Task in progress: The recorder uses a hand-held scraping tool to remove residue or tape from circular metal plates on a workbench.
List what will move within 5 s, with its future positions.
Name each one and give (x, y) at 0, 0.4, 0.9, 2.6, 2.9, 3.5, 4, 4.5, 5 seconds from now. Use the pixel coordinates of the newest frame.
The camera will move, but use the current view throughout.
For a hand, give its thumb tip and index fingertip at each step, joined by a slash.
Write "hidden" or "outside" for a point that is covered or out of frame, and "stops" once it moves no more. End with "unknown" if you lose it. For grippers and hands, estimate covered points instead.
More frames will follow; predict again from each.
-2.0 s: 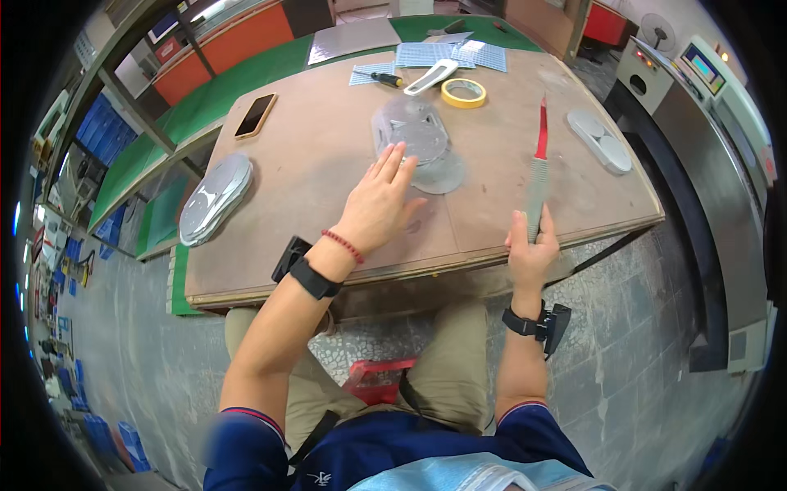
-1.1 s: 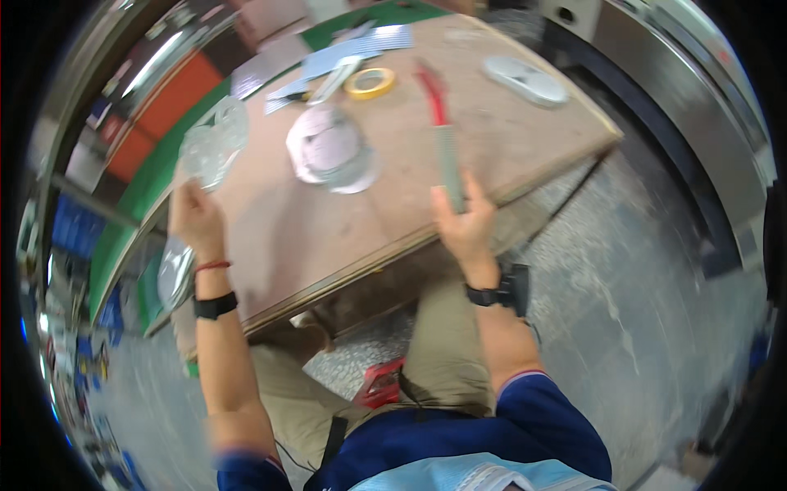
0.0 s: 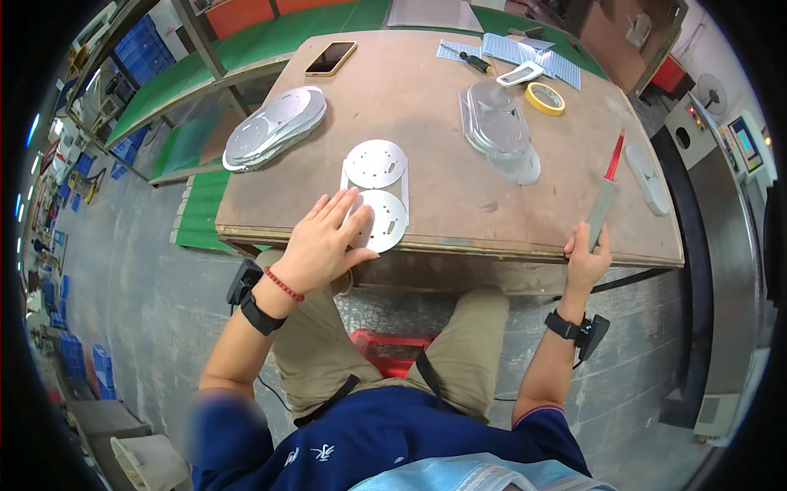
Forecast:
red scraper with grey handle: (607, 185) (496, 234) (474, 247) (453, 188) (444, 158) (437, 189) (418, 146) (443, 184) (424, 163)
left hand: (370, 255)/(365, 212) (394, 252)/(382, 206) (391, 258)/(384, 213) (398, 255)/(389, 212) (399, 255)/(390, 212) (402, 267)/(397, 221) unknown
right hand: (585, 224)/(583, 222) (523, 284)/(538, 255) (502, 298)/(511, 270) (484, 231)/(491, 208) (472, 194)/(480, 171) (473, 229)/(478, 205) (447, 175)/(453, 157) (479, 222)/(484, 196) (456, 192)/(463, 170)

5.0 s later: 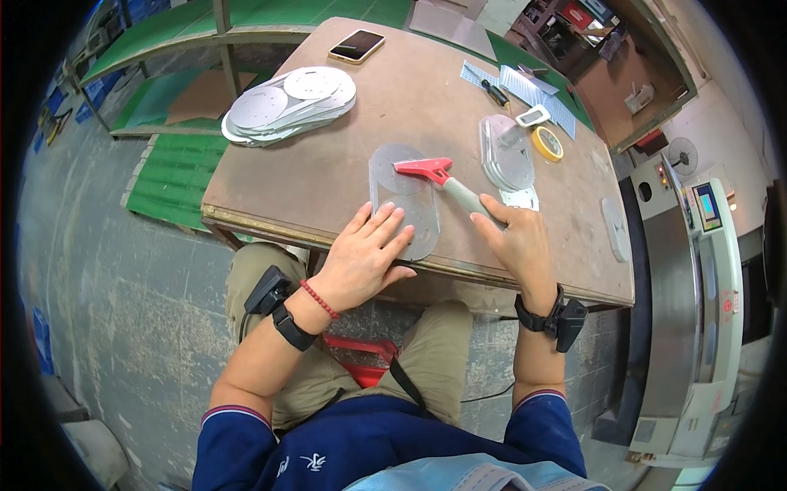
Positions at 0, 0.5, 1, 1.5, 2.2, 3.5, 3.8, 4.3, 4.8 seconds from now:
red scraper with grey handle: (451, 185) (452, 196) (445, 190) (434, 196) (423, 169) (451, 178) (442, 194) (441, 178) (431, 184)
right hand: (478, 221)/(485, 201) (480, 234)/(487, 216) (471, 226)/(480, 212) (463, 235)/(471, 216) (449, 204)/(458, 189) (471, 213)/(480, 199) (463, 231)/(473, 213) (456, 213)/(468, 205) (454, 223)/(466, 214)

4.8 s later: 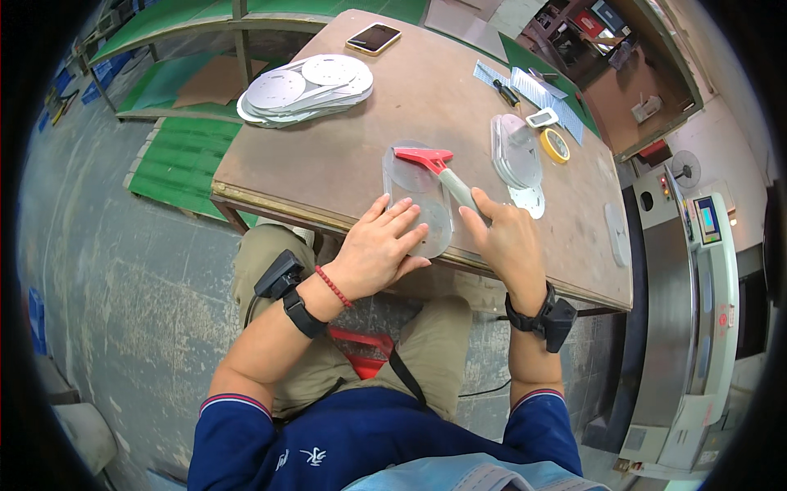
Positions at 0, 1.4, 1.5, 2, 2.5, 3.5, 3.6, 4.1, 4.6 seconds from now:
red scraper with grey handle: (446, 177) (463, 224) (463, 216) (464, 198) (468, 193) (488, 253) (488, 268) (483, 252) (475, 241)
right hand: (467, 215)/(479, 208) (486, 269)/(498, 245) (485, 262)/(495, 239) (482, 242)/(493, 220) (484, 236)/(495, 213) (512, 300)/(523, 274) (513, 316)/(524, 289) (504, 302)/(515, 278) (493, 288)/(507, 263)

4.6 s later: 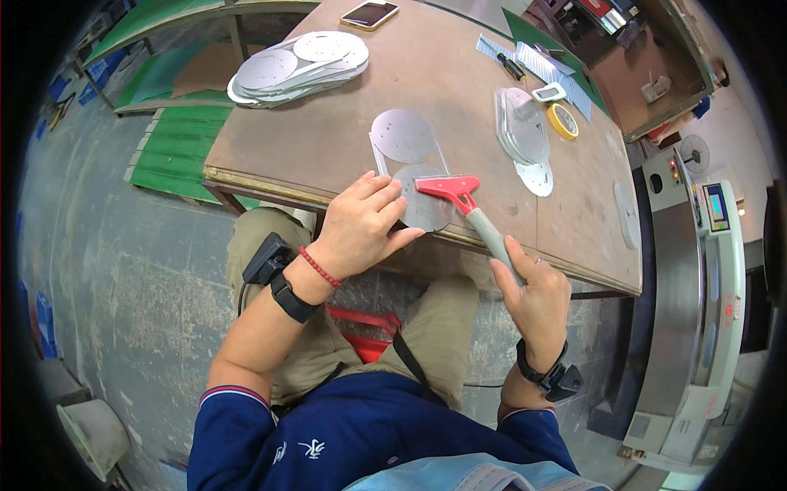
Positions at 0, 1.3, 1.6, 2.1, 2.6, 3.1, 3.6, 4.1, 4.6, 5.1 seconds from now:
red scraper with grey handle: (476, 217) (470, 213) (469, 214) (458, 206) (470, 206) (485, 222) (495, 224) (508, 238) (499, 233) (496, 230)
oval metal plate with two perforated discs: (411, 164) (409, 162) (412, 172) (410, 168) (414, 169) (416, 171) (422, 181) stops
left hand: (414, 233)/(403, 206) (414, 233)/(405, 203) (412, 242)/(403, 213) (412, 242)/(406, 223) (412, 244)/(405, 229) (413, 245)/(405, 234) (415, 246)/(404, 237) (407, 254)/(414, 193) (405, 250)/(405, 191) (412, 249)/(408, 191)
right hand: (496, 267)/(511, 241) (491, 264)/(507, 236) (489, 266)/(503, 237) (479, 258)/(493, 227) (494, 261)/(508, 232) (505, 275)/(520, 246) (512, 275)/(528, 248) (525, 286)/(541, 264) (516, 286)/(531, 260) (512, 283)/(528, 257)

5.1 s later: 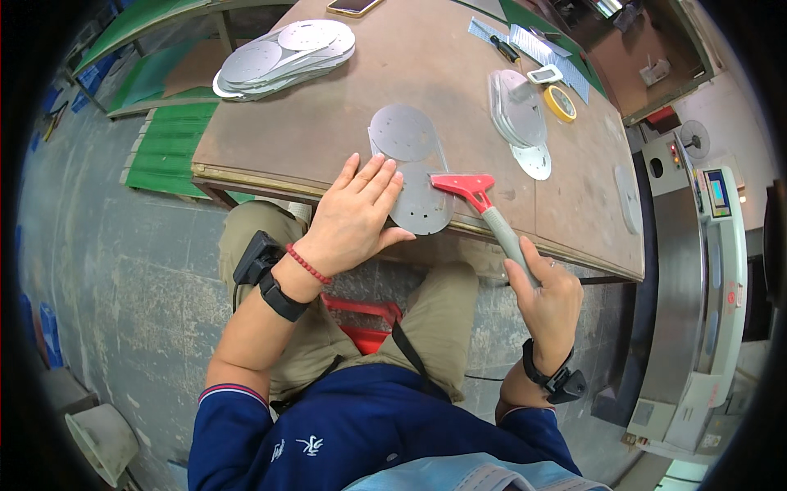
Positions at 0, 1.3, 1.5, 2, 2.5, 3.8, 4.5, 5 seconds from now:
red scraper with grey handle: (492, 216) (506, 238) (491, 246) (488, 230) (479, 221) (500, 236) (473, 242) (475, 246)
oval metal plate with two perforated discs: (411, 163) (387, 155) stops
left hand: (406, 237)/(399, 178) (399, 228)/(384, 148) (386, 233)/(371, 150) (384, 230)/(373, 152) (387, 233)/(379, 158) (386, 226)/(379, 166) (381, 224)/(380, 168) (382, 221)/(381, 165)
right hand: (510, 270)/(526, 243) (525, 292)/(543, 268) (512, 302)/(529, 273) (504, 283)/(522, 259) (494, 273)/(511, 247) (514, 294)/(533, 269) (492, 300)/(508, 271) (493, 303)/(511, 274)

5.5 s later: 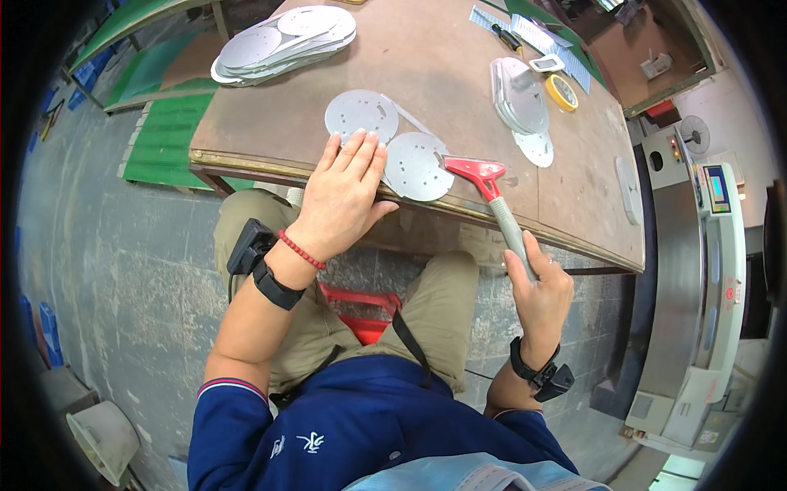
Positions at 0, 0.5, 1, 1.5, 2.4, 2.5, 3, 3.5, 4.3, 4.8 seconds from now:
red scraper with grey handle: (498, 205) (483, 242) (486, 241) (484, 228) (481, 267) (481, 267) (456, 300) (506, 249) (497, 243) (504, 244)
oval metal plate with two perforated discs: (389, 141) (388, 140) (390, 140) (390, 157) (391, 158) (391, 158) (391, 157) (410, 157) stops
right hand: (509, 258)/(529, 236) (502, 301)/(520, 270) (507, 297)/(526, 266) (508, 284)/(524, 256) (509, 321)/(522, 290) (508, 323)/(521, 291) (496, 347)/(504, 312) (530, 303)/(548, 273) (529, 292)/(540, 261) (532, 294)/(546, 262)

